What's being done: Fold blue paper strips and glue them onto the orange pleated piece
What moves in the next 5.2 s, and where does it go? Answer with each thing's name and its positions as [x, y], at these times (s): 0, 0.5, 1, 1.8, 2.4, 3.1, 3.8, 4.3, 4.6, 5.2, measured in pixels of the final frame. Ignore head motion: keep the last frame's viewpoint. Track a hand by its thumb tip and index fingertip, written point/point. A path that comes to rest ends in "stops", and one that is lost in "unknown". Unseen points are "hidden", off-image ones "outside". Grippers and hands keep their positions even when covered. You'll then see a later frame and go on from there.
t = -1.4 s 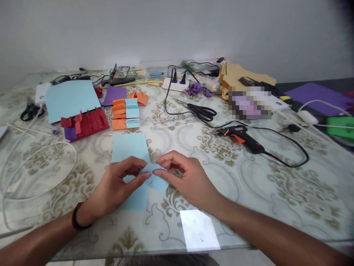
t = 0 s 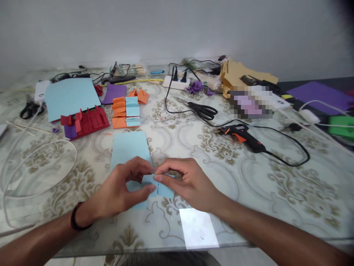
small folded light blue paper: [158, 185] [155, 186] [157, 182] [153, 175] [151, 171] [151, 176] [149, 168] [158, 167] [159, 173] [155, 177]
left hand: [154, 186]/[153, 177] [157, 190]/[153, 203] [155, 187]/[153, 201] [148, 169]/[141, 191] [137, 165]/[147, 165] [149, 176]/[152, 179] [145, 179]/[140, 171] [150, 182]/[151, 166] [149, 191]/[154, 172] [139, 176]/[149, 177]
right hand: [154, 177]/[156, 181] [152, 176]/[154, 180] [151, 180]/[154, 186] [155, 166]/[163, 176] [163, 168]/[155, 165] [156, 177]/[153, 176] [160, 176]/[151, 170] [171, 163]/[163, 167] [173, 166]/[162, 172] [168, 172]/[159, 174]

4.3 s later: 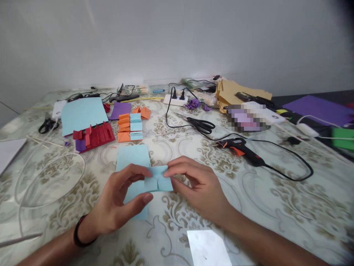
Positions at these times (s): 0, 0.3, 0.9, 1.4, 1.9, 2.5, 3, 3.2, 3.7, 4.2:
small folded light blue paper: [159, 179] [160, 184] [156, 189] [156, 191] [154, 185] [153, 182] [154, 183] [154, 185] stops
left hand: [151, 193]/[152, 177] [151, 202]/[155, 183] [142, 187]/[150, 188] [144, 191]/[153, 193] [150, 195]/[144, 201] [148, 186]/[142, 196] [148, 184]/[139, 192] [148, 184]/[139, 193] [147, 183]/[153, 187] [150, 183]/[150, 175]
right hand: [171, 175]/[163, 178] [172, 178]/[162, 184] [168, 184]/[159, 185] [164, 190]/[156, 191] [160, 193]/[161, 192] [158, 185]/[162, 186] [158, 182]/[163, 172] [157, 182]/[161, 172] [156, 182]/[157, 175] [152, 185]/[164, 190]

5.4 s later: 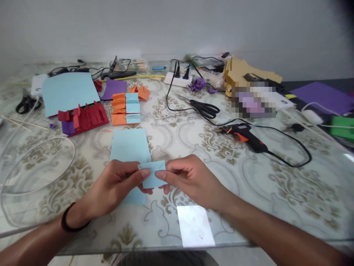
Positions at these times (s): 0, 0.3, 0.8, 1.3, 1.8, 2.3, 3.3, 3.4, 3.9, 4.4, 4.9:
small folded light blue paper: [153, 174] [156, 168] [155, 179] [155, 183] [152, 176] [156, 172] [154, 176] [154, 174] [152, 171] [154, 174] [154, 170]
left hand: [149, 170]/[151, 184] [149, 178]/[154, 169] [146, 170]/[142, 175] [150, 171]/[148, 185] [146, 166]/[143, 184] [148, 169]/[152, 164] [149, 172]/[152, 167] [149, 172]/[150, 165] [148, 169]/[148, 168] [149, 172]/[150, 174] [147, 171]/[145, 172]
right hand: [153, 175]/[168, 191] [157, 170]/[163, 179] [157, 168]/[159, 170] [153, 173]/[155, 175] [155, 192]/[146, 164] [157, 170]/[160, 174] [159, 171]/[154, 168] [158, 171]/[156, 165] [154, 173]/[158, 167] [151, 174]/[154, 174] [155, 170]/[160, 171]

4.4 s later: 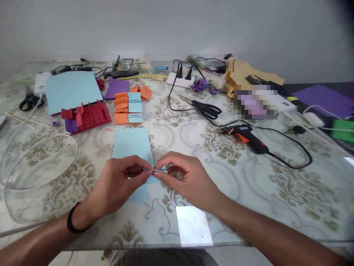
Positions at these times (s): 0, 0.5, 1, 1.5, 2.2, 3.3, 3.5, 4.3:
small folded light blue paper: [157, 172] [156, 169] [155, 162] [152, 169] [155, 172] [156, 178] [158, 175] [182, 134]
left hand: [152, 171]/[152, 173] [150, 169]/[148, 170] [149, 169]/[147, 165] [155, 178]/[151, 184] [159, 175]/[154, 189] [157, 183]/[141, 194] [156, 178]/[142, 194] [125, 121]/[125, 113]
right hand: [154, 172]/[156, 172] [158, 168]/[162, 169] [160, 173]/[159, 155] [155, 173]/[159, 173] [156, 167]/[165, 174] [155, 174]/[176, 183] [159, 167]/[179, 181] [189, 131]/[190, 137]

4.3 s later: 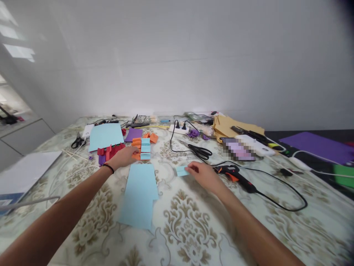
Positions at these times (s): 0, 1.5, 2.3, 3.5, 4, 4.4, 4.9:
orange and blue pleated paper piece: [141, 149] [153, 185] [157, 185] [160, 188] [161, 188] [162, 190] [159, 188]
left hand: [140, 158]/[140, 152] [157, 206]/[159, 204] [158, 209]/[156, 214] [154, 209]/[155, 214] unknown
right hand: [186, 168]/[188, 173] [161, 203]/[162, 205] [162, 200]/[162, 208] [164, 198]/[160, 203] [164, 198]/[161, 204] [170, 179]/[168, 183] [170, 186]/[167, 190]

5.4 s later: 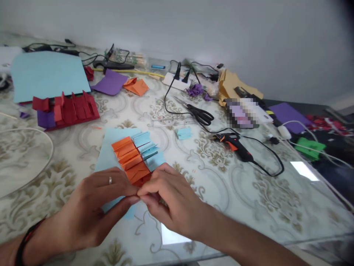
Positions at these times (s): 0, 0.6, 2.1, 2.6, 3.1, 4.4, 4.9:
small folded light blue paper: [184, 133] [184, 133] [154, 180] [148, 179] [145, 175] stops
black hot glue gun with orange trigger: [236, 145] hidden [271, 123] [299, 102] [320, 85] hidden [253, 114]
left hand: [136, 198]/[140, 205] [88, 127]/[81, 139] [154, 182]/[161, 173] [145, 180]/[148, 184] [142, 170]/[150, 171] [142, 169]/[149, 166] [143, 166]/[150, 167]
right hand: [142, 194]/[142, 202] [228, 112]/[221, 116] [258, 135]/[249, 136] [287, 92]/[276, 93] [285, 81]/[272, 86] unknown

